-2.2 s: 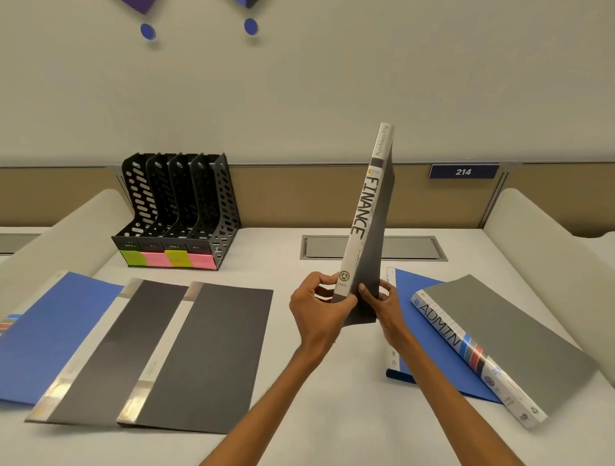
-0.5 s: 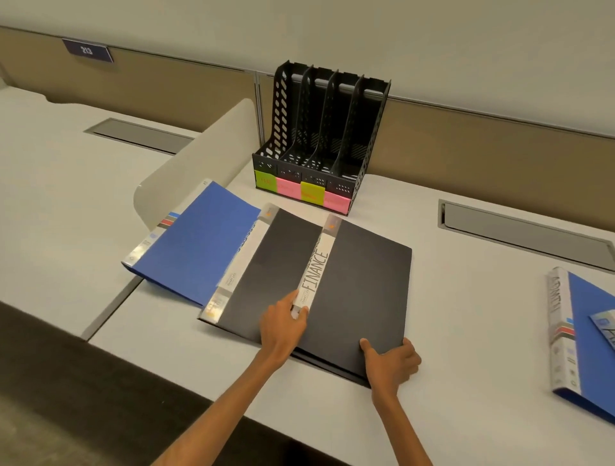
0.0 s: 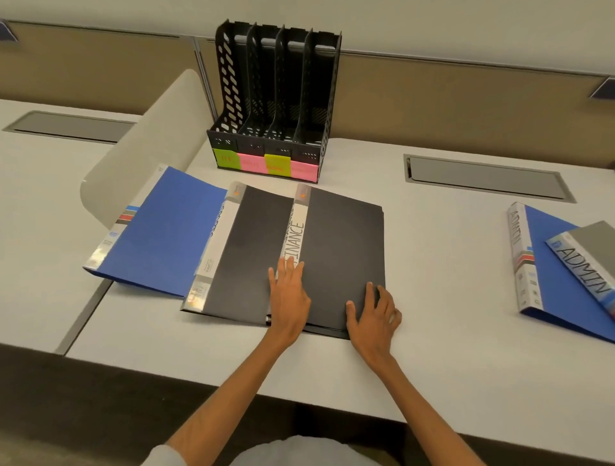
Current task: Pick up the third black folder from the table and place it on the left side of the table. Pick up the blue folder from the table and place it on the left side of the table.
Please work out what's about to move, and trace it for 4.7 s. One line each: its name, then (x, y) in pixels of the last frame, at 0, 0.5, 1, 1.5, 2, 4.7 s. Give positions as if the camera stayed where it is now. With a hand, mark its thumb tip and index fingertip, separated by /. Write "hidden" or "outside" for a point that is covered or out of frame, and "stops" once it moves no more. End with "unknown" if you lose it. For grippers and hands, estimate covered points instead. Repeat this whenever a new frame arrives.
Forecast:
black FINANCE folder: (334, 259) (330, 260) (314, 256) stops
blue ADMIN folder: (553, 279) (553, 279) (553, 279) (542, 273) (539, 272) outside
left hand: (298, 283)/(298, 257) (349, 295)/(349, 278) (466, 295)/(463, 295) (551, 288)/(514, 286) (546, 279)/(523, 286) outside
right hand: (352, 302)/(371, 286) (393, 304)/(403, 292) (507, 316)/(517, 306) (578, 307)/(595, 297) (568, 312)/(583, 300) outside/(605, 229)

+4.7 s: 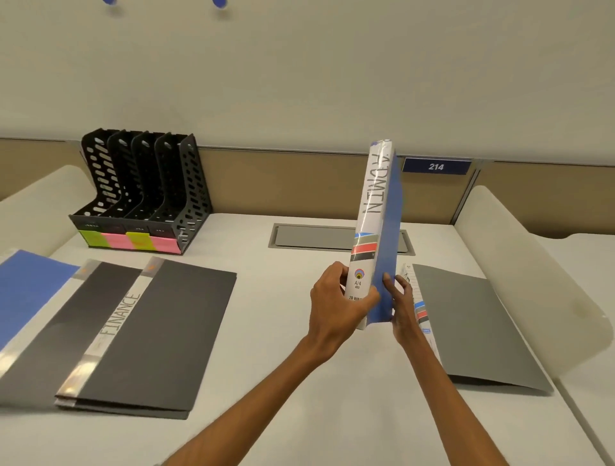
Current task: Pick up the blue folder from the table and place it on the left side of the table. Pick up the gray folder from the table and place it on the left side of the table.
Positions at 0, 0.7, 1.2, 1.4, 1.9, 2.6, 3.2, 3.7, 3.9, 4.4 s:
blue ADMIN folder: (380, 233) (264, 306) (241, 323) (239, 325) (237, 327) (236, 329) (217, 330) stops
gray ADMIN folder: (473, 327) (473, 327) (473, 327) (473, 327) (473, 327) (473, 327) (473, 327) (473, 327) (456, 326) (456, 326)
left hand: (377, 287)/(353, 275) (216, 330)/(210, 328) (176, 347)/(173, 347) (177, 348)/(167, 356) (171, 351)/(161, 347) (197, 346)/(198, 339) (314, 337)/(314, 330) (410, 342)/(389, 333) (435, 345)/(404, 339) (441, 356)/(418, 339)
right hand: (387, 275)/(391, 277) (279, 330)/(299, 332) (248, 350)/(287, 347) (246, 353)/(285, 343) (245, 363)/(274, 344) (271, 351)/(283, 348) (382, 339)/(388, 334) (473, 351)/(483, 345) (496, 358)/(514, 353) (493, 352)/(521, 354)

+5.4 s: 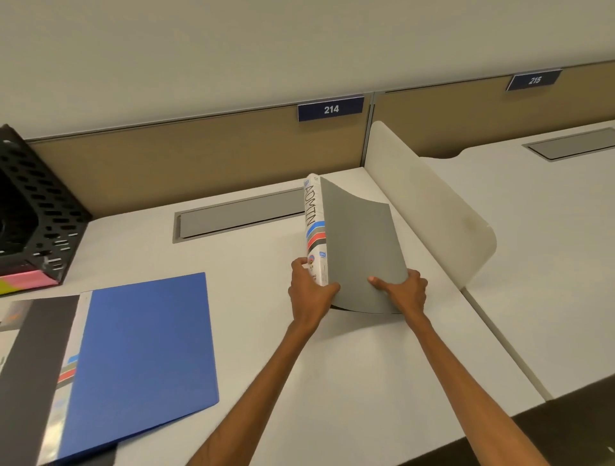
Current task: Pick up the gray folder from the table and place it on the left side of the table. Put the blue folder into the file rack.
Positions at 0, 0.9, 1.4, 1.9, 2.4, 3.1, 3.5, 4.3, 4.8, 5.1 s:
gray ADMIN folder: (356, 248) (325, 202) (264, 244) (214, 301) (199, 323) (167, 330) (164, 332) (155, 324) stops
left hand: (340, 283)/(311, 261) (330, 258)/(291, 231) (233, 296)/(197, 277) (155, 362)/(124, 345) (120, 398)/(86, 382) (82, 416)/(46, 395) (50, 437)/(46, 415) outside outside outside
right hand: (369, 279)/(403, 273) (321, 259)/(346, 249) (276, 285)/(311, 272) (223, 337)/(262, 317) (197, 370)/(247, 345) (169, 377)/(195, 346) (121, 393)/(135, 372) outside outside outside

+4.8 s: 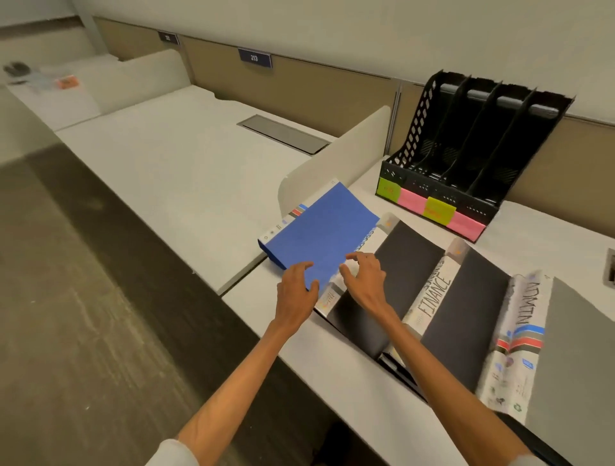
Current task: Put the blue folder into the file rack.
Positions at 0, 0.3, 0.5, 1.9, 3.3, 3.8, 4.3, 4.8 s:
blue HR folder: (319, 231) (321, 231) (323, 235) (380, 123) (420, 111) (417, 112) (420, 107) (416, 112)
left hand: (317, 279)/(311, 262) (300, 250)/(285, 232) (293, 240)/(270, 224) (335, 172)/(320, 152) (404, 152)/(388, 139) (392, 158)/(388, 146) (394, 157)/(382, 161) (394, 163)/(381, 161)
right hand: (343, 264)/(345, 258) (321, 238)/(325, 231) (315, 233)/(324, 224) (378, 58)/(415, 47) (428, 22)/(429, 18) (416, 34)/(416, 31) (416, 35)/(417, 32) (409, 43)/(410, 41)

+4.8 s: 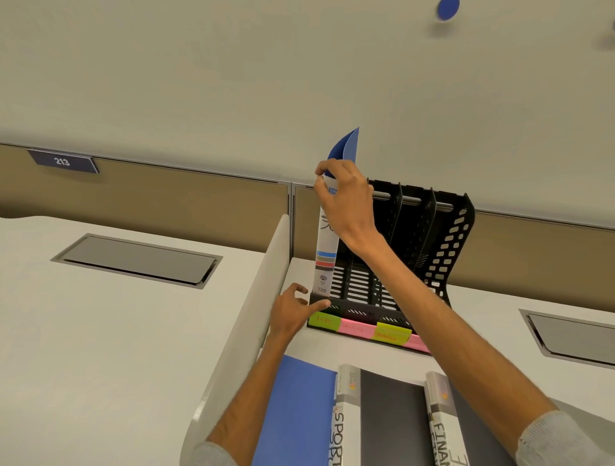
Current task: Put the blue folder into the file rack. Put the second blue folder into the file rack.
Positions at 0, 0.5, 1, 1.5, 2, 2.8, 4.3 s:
blue HR folder: (329, 226) (336, 234) (327, 245) stops
blue HR folder: (300, 413) (300, 413) (300, 413) (300, 413) (300, 413) (293, 435) (305, 404)
left hand: (329, 298)/(306, 291) (336, 290)/(317, 292) (332, 292)/(311, 291) (346, 295)/(313, 290) (336, 291)/(313, 291) (298, 378)/(280, 349) outside/(260, 446)
right hand: (322, 175)/(320, 170) (334, 183)/(328, 181) (312, 216)/(305, 206) (314, 224)/(303, 216) (312, 222)/(301, 219) (313, 288)/(343, 260) (290, 420)/(303, 397)

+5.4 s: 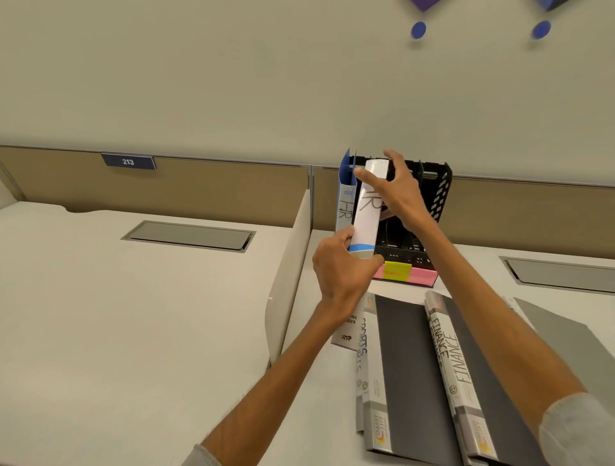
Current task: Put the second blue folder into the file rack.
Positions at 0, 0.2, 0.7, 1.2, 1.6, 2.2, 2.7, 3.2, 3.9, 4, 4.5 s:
blue HR folder: (363, 245) (375, 236) (371, 196) (385, 192) (366, 195) (361, 185) (360, 179) stops
left hand: (382, 250)/(354, 229) (395, 243)/(363, 216) (386, 217)/(357, 196) (399, 212)/(372, 188) (380, 227)/(354, 209) (361, 241)/(334, 226) (362, 237)/(335, 229) (357, 236)/(334, 232) stops
right hand: (360, 170)/(386, 152) (369, 160)/(388, 150) (365, 131)/(382, 122) (387, 117)/(402, 113) (364, 140)/(373, 136) (358, 137)/(352, 123) (358, 133)/(352, 129) (352, 139)/(348, 136) (356, 138)/(351, 137) (354, 140)/(350, 138) (349, 140)/(343, 143)

